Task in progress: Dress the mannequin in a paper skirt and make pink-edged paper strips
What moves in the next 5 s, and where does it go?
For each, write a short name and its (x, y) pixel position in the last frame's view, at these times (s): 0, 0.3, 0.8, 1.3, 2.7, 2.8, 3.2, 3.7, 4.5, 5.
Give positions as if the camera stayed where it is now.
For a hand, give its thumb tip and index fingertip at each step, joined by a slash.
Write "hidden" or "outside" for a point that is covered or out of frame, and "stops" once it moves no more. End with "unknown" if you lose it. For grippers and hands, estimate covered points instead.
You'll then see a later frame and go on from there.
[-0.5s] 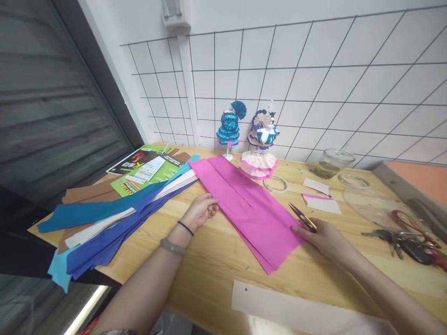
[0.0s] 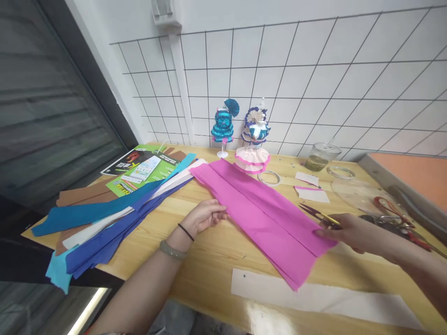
wide pink crepe paper sheet: (260, 212) (262, 215) (263, 205) (264, 205) (263, 202) stops
yellow and black thread snips: (321, 217) (326, 217) (263, 220) (253, 220) (240, 216) (240, 217) (239, 215) (238, 214) (237, 213) (235, 210)
right hand: (314, 230)/(327, 236) (317, 227)/(316, 224) (257, 224)/(258, 234) (255, 213)/(249, 227) (237, 207)/(240, 224) (236, 207)/(239, 224) (236, 206)/(239, 224) stops

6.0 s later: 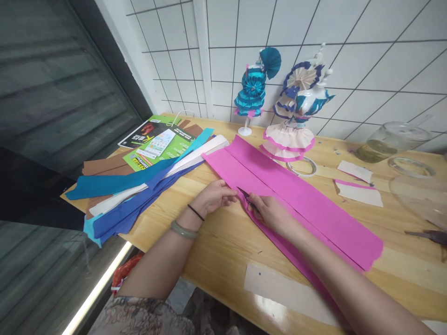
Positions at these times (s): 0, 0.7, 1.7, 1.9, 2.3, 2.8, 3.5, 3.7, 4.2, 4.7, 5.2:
yellow and black thread snips: (250, 200) (249, 199) (244, 194) (245, 196) (242, 194) (238, 190) (238, 189) (237, 189) (236, 187) (236, 188) (231, 186)
narrow pink paper strip: hidden hidden hidden hidden hidden hidden hidden (269, 241) (266, 236) (263, 233) (260, 233)
left hand: (242, 193)/(238, 189) (240, 191)/(238, 187) (241, 192)/(239, 187) (237, 186)/(234, 186) (233, 186)/(231, 181) (233, 186)/(231, 181) (230, 182)/(227, 180) (225, 179)/(222, 176) stops
right hand: (248, 192)/(252, 213) (247, 191)/(251, 211) (242, 187)/(245, 205) (243, 187)/(247, 206) (242, 187)/(247, 207) (236, 183)/(244, 201) (236, 184)/(243, 201) (236, 185)/(244, 202) (235, 182)/(244, 199) (235, 181)/(241, 195) (229, 179)/(236, 194)

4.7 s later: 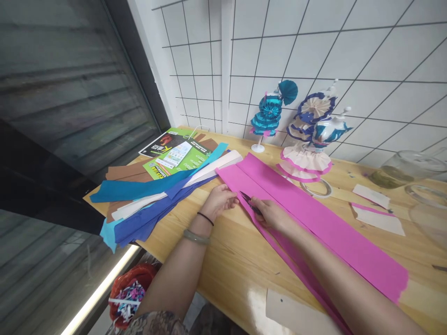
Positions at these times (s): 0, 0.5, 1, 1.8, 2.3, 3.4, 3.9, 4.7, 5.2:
yellow and black thread snips: (252, 204) (248, 201) (245, 199) (242, 197) (240, 196) stops
narrow pink paper strip: (281, 252) (277, 252) (276, 252) (272, 250) (270, 248) (267, 249) stops
left hand: (240, 195)/(237, 190) (240, 196)/(237, 190) (241, 195)/(236, 189) (236, 192)/(233, 188) (236, 193)/(233, 188) (233, 189)/(230, 185) (231, 188)/(227, 183) (227, 184)/(224, 187) (227, 185)/(224, 187)
right hand: (251, 196)/(257, 211) (246, 193)/(252, 209) (245, 194)/(251, 210) (243, 193)/(244, 210) (240, 193)/(244, 209) (237, 189)/(239, 205) stops

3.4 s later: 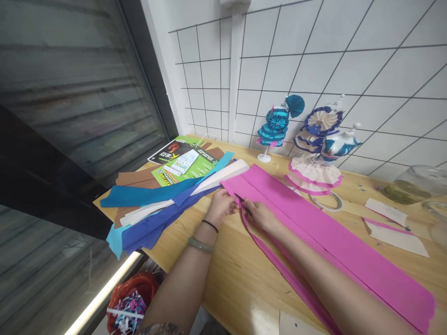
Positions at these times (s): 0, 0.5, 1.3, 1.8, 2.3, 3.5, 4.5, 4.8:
yellow and black thread snips: (244, 203) (244, 203) (246, 207) (246, 206) (244, 205) (240, 199) (237, 196) (237, 196)
narrow pink paper strip: (276, 263) (275, 263) (274, 260) (274, 262) (273, 261) (270, 257) (266, 255) (267, 255)
left hand: (240, 198)/(237, 194) (238, 198)/(235, 193) (234, 193)/(231, 196) (234, 194)/(231, 195) (234, 193)/(230, 195) (234, 194)/(231, 196) (230, 193)/(227, 195) (230, 193)/(228, 195)
right hand: (244, 198)/(246, 215) (244, 200)/(246, 216) (246, 201)/(245, 216) (247, 200)/(246, 214) (245, 199)/(244, 212) (240, 196)/(240, 211) stops

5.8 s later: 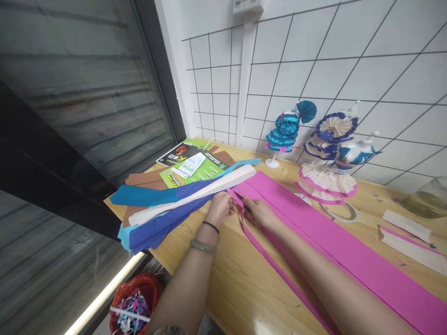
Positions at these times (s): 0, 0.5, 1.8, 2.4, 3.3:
wide pink crepe paper sheet: (321, 240) (319, 238) (318, 238) (324, 255) (352, 268)
yellow and black thread snips: (244, 204) (243, 203) hidden (301, 224) (390, 261)
left hand: (236, 194)/(233, 198) (236, 195)/(234, 199) (236, 194)/(233, 198) (230, 188)/(229, 190) (230, 194)/(222, 180)
right hand: (244, 196)/(246, 212) (241, 195)/(244, 212) (238, 193)/(241, 207) (292, 230)/(304, 237) (390, 270)/(387, 260)

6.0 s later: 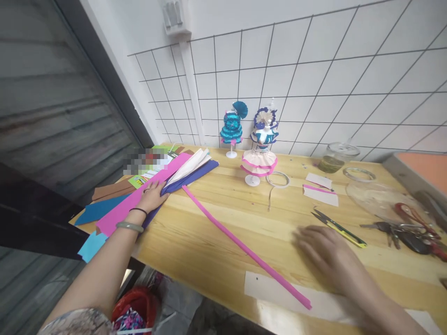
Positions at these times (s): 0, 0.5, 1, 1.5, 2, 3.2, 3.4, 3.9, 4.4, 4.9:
narrow pink paper strip: (239, 242) (236, 239) (250, 238) (272, 239) (309, 297) (269, 254) (271, 259) (291, 271) (305, 269) (346, 291)
long white paper strip: (328, 305) (328, 305) (328, 305) (328, 305) (344, 303) (291, 245) (296, 247) (291, 249) stops
left hand: (169, 193)/(166, 181) (205, 219)/(215, 213) (222, 223)/(222, 226) (233, 227)/(232, 231) (273, 298)/(277, 291) (234, 239)/(237, 240) (235, 238)/(243, 237) (228, 243)/(245, 239) (212, 237)/(222, 229) (269, 265)/(276, 255)
right hand: (303, 243)/(298, 236) (283, 266)/(285, 277) (321, 278)/(326, 280) (361, 274)/(349, 270) outside (343, 284)/(335, 284) (330, 273)/(320, 273) (256, 258)/(256, 269) (297, 274)/(310, 289) (313, 277)/(318, 292)

